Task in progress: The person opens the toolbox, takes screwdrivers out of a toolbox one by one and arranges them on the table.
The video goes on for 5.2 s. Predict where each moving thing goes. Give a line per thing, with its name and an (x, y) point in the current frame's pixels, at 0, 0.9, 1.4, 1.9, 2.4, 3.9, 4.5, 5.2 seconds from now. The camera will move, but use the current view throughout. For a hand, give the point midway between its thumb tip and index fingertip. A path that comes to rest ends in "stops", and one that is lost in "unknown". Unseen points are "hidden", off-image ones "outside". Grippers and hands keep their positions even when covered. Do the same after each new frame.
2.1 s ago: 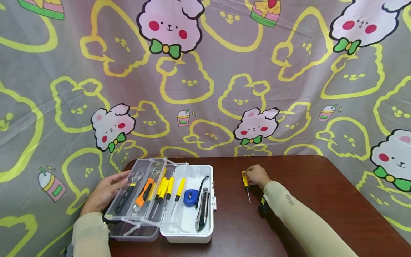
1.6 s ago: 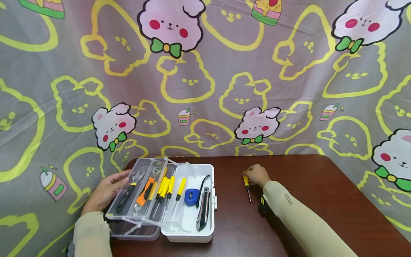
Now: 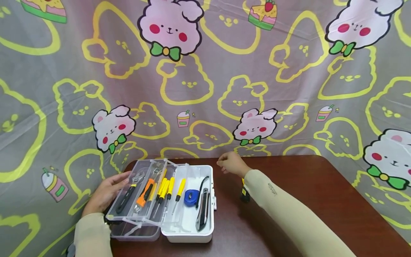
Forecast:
yellow-handled screwdriver: (170, 192) (170, 192) (170, 192) (170, 192) (170, 192) (175, 183) (175, 177) (188, 173)
right hand: (217, 164) (186, 163) (172, 174) (170, 181) (171, 185) (172, 178) (173, 166) (184, 163)

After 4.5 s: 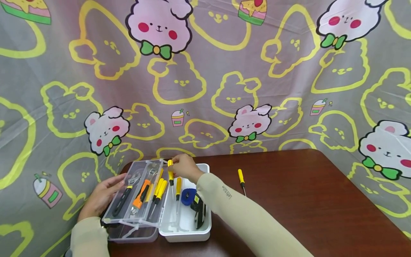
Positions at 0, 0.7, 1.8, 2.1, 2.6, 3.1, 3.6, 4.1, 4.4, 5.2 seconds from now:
yellow-handled screwdriver: (171, 177) (184, 172) (208, 169) (216, 169) (224, 171) (234, 173) (240, 175) (245, 177) stops
right hand: (168, 166) (179, 162) (204, 160) (212, 159) (222, 162) (231, 164) (238, 166) (242, 168) (243, 170) (244, 172)

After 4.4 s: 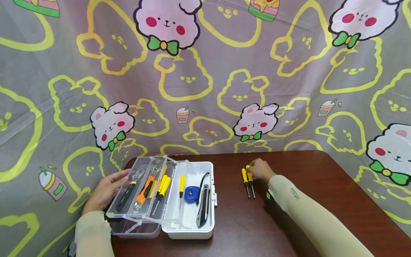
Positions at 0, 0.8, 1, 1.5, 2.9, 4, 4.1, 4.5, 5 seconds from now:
right hand: (248, 170) (248, 172) (248, 172) (249, 172) (243, 167) (199, 167) (196, 169) (184, 171) (173, 176)

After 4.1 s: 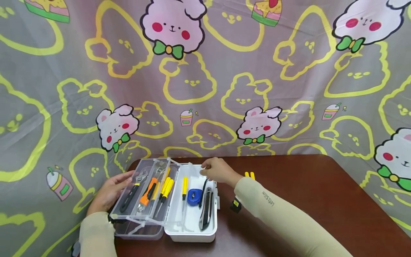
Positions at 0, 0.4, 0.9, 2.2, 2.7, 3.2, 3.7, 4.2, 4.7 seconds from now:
yellow-handled screwdriver: (166, 194) (166, 194) (166, 194) (166, 194) (168, 193) (171, 194) (178, 192) (177, 186) (178, 184)
right hand: (199, 171) (188, 173) (176, 178) (168, 184) (171, 186) (173, 185) (176, 183) (173, 173) (174, 171)

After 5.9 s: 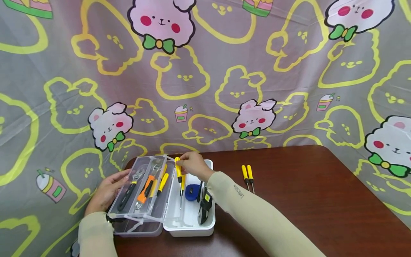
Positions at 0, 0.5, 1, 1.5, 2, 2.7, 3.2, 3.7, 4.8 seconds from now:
yellow-handled screwdriver: (179, 173) (188, 170) (196, 167) (208, 165) (219, 166) (235, 168) (243, 168) (250, 170) (256, 175)
right hand: (176, 163) (183, 159) (193, 156) (204, 154) (216, 155) (233, 156) (242, 158) (248, 160) (254, 165)

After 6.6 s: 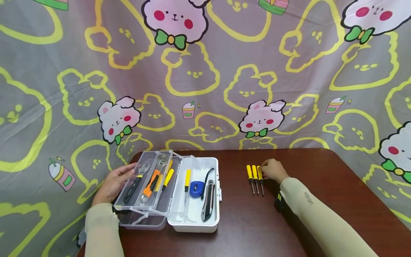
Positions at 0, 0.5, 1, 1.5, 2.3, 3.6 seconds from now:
right hand: (259, 168) (255, 165) (244, 161) (229, 160) (204, 161) (176, 165)

